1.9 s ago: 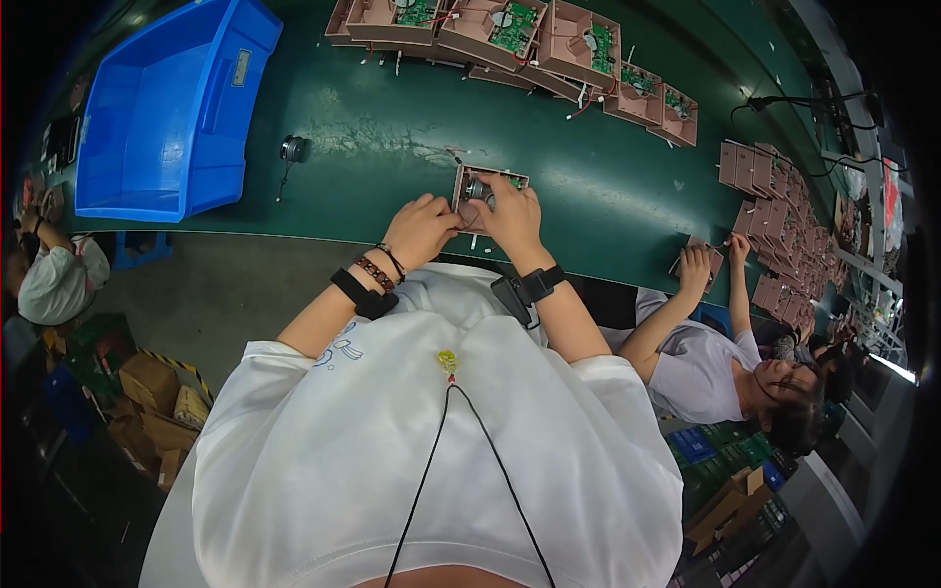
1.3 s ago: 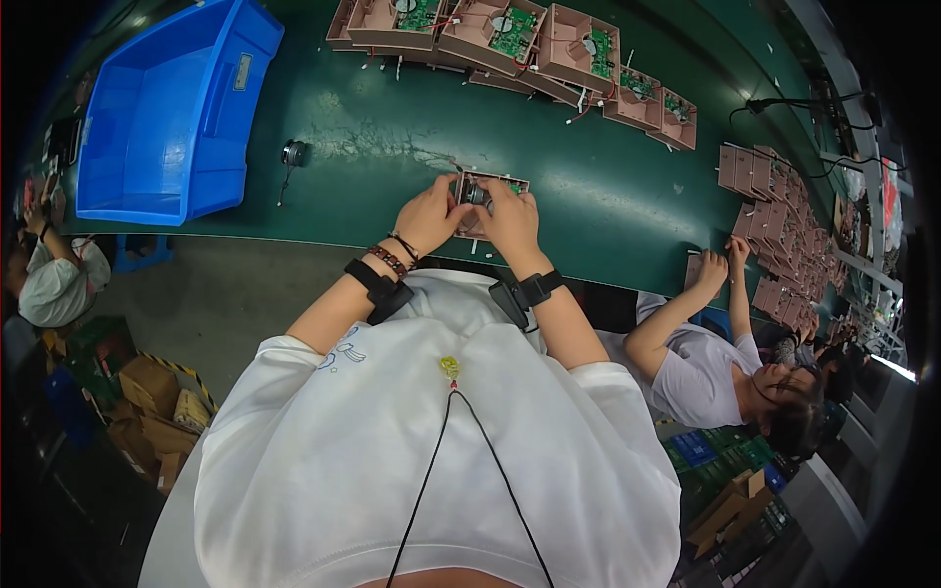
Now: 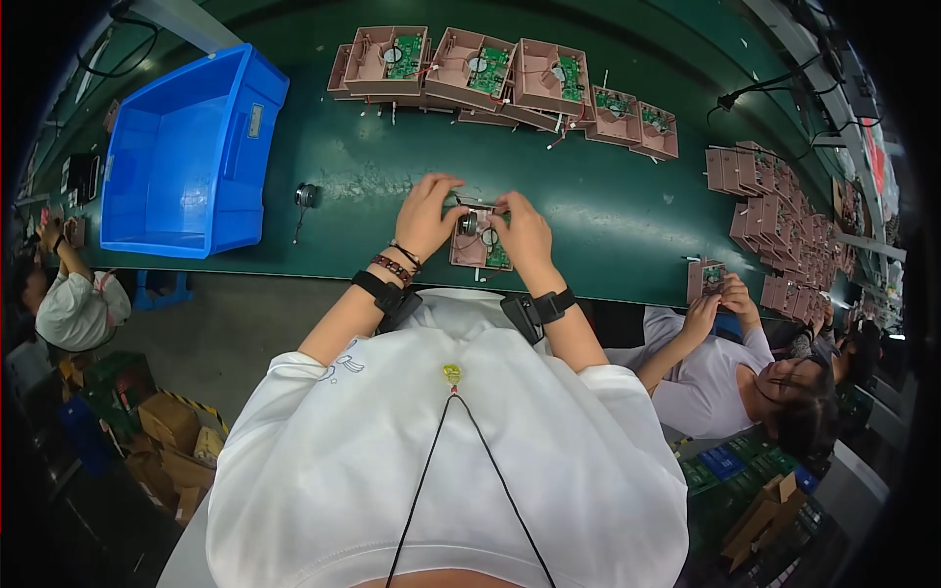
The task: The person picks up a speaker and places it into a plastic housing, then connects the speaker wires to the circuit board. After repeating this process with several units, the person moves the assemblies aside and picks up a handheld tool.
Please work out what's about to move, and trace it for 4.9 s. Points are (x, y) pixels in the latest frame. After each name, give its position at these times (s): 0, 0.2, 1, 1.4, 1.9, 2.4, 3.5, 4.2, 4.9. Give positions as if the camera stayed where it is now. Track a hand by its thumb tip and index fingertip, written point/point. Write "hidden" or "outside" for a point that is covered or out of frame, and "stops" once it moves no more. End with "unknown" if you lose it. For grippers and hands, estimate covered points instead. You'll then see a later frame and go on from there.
pink plastic housing with circuit board: (482, 237) (483, 238) (482, 244) (485, 241) (484, 238) (483, 239) (483, 238) (482, 237) (639, 205)
left hand: (464, 208)/(458, 190) (472, 204)/(470, 197) (485, 210)/(477, 208) (488, 208)/(478, 191) (452, 229)/(441, 210) (463, 243)/(451, 218) (465, 217)/(469, 205) (464, 231)/(478, 215) (316, 198)/(302, 183)
right hand: (488, 220)/(497, 207) (483, 207)/(492, 199) (496, 212)/(499, 207) (498, 220)/(501, 214) (497, 222)/(505, 216) (499, 224)/(503, 220) (491, 217)/(496, 212) (495, 218)/(501, 211) (587, 180)/(593, 167)

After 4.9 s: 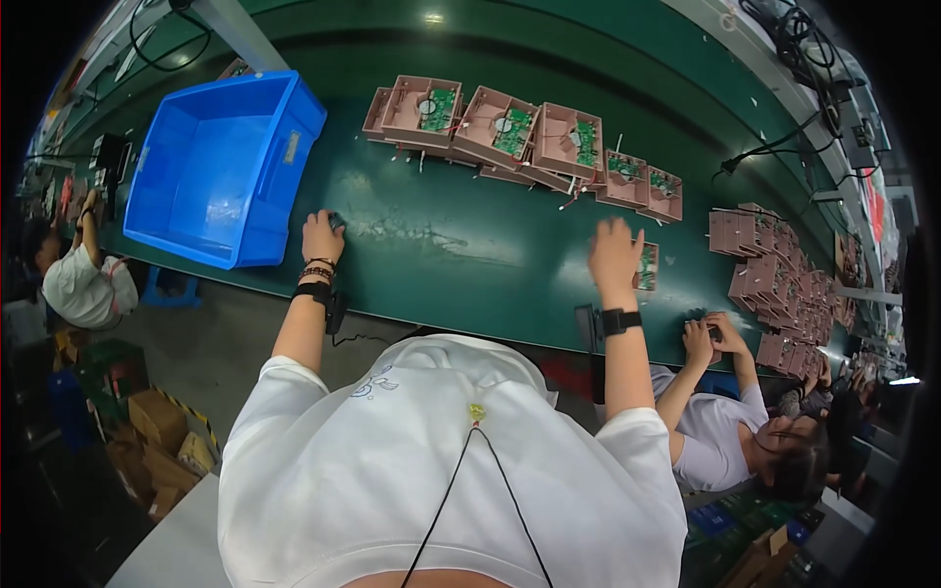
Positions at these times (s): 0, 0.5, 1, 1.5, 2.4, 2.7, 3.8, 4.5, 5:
pink plastic housing with circuit board: (643, 268) (689, 271) stops
small round black speaker: (334, 223) (399, 254) (437, 269) (435, 271) (492, 282) (505, 287) (522, 286) (548, 294) (541, 301)
pink plastic housing with circuit board: (568, 140) (569, 139) (602, 137) (512, 278) (503, 267) stops
pink plastic housing with circuit board: hidden hidden hidden (344, 76) (344, 76) (344, 76) (357, 54) (434, 14) (575, 145)
left hand: (339, 230)/(329, 213) (408, 259)/(398, 242) (449, 279)/(443, 263) (447, 272)/(442, 259) (482, 263)/(507, 281) (496, 254)/(517, 265) (350, 81)/(348, 75) (420, 47)/(412, 46) (559, 175)/(552, 169)
right hand: (596, 241)/(602, 229) (599, 155)/(601, 161) (622, 165)/(621, 175) (537, 290)/(542, 297) (484, 299)/(504, 267) (502, 286)/(515, 265) (514, 305)/(534, 279) (532, 310)/(556, 291) (524, 312)/(548, 295)

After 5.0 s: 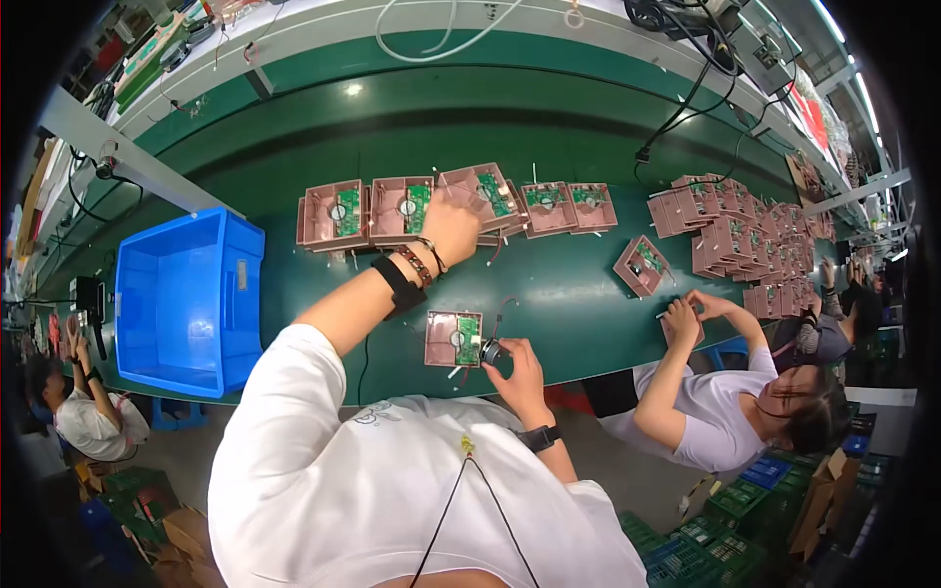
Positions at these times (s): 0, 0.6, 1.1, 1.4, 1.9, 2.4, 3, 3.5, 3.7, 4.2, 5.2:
small round black speaker: (493, 351) (466, 326) (449, 325) (448, 326) (449, 324) (447, 325) (446, 327) (446, 326) (446, 328) (445, 318) hidden
left hand: (476, 228)/(469, 223) (422, 335)/(411, 317) (439, 356)/(426, 331) (439, 356)/(422, 330) (439, 355)/(426, 340) (439, 355)/(425, 344) (440, 358)/(434, 325) (441, 358)/(437, 322) (441, 358)/(438, 320) (436, 324)/(434, 299) (457, 307)/(454, 304)
right hand: (486, 363)/(502, 342) (461, 337)/(470, 312) (448, 336)/(451, 313) (448, 336)/(451, 312) (448, 335)/(453, 313) (448, 335)/(451, 312) (447, 337)/(449, 315) (448, 335)/(449, 318) (448, 336)/(449, 319) (453, 330)/(455, 318) (467, 309)/(471, 307)

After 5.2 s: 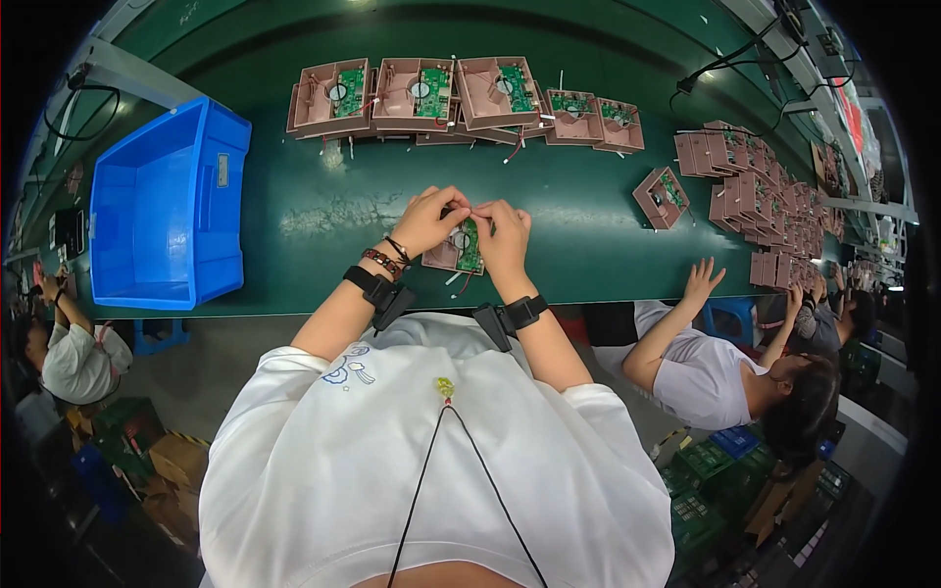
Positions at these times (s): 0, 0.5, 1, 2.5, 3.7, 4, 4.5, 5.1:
pink plastic housing with circuit board: (457, 244) (460, 248) (453, 245) (454, 241) (460, 246) (461, 247) (459, 241) (618, 210)
left hand: (463, 211)/(458, 208) (463, 220)/(458, 214) (452, 210)/(444, 198) (436, 263)/(425, 243) (453, 219)/(453, 214) (451, 220)/(452, 217) (430, 224)/(426, 210) (389, 242)/(381, 230)
right hand: (474, 215)/(478, 213) (473, 224)/(480, 220) (477, 224)/(480, 220) (476, 227)/(482, 225) (472, 219)/(477, 218) (470, 222)/(476, 223) (450, 252)/(449, 235) (588, 204)/(590, 191)

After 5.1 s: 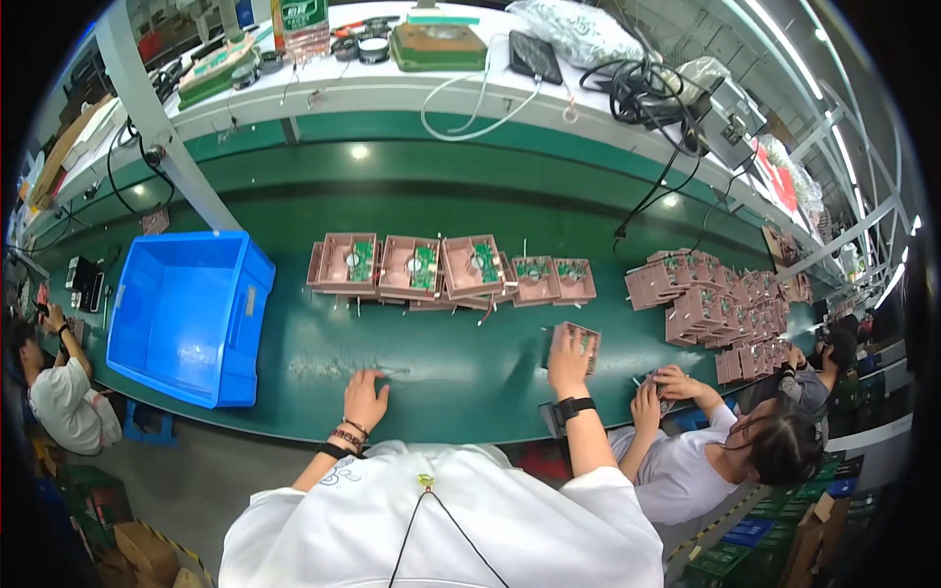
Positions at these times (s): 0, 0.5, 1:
pink plastic housing with circuit board: (575, 348) (598, 336) (598, 336)
right hand: (551, 348)/(552, 337) (466, 282)/(472, 278) (510, 54)/(548, 48)

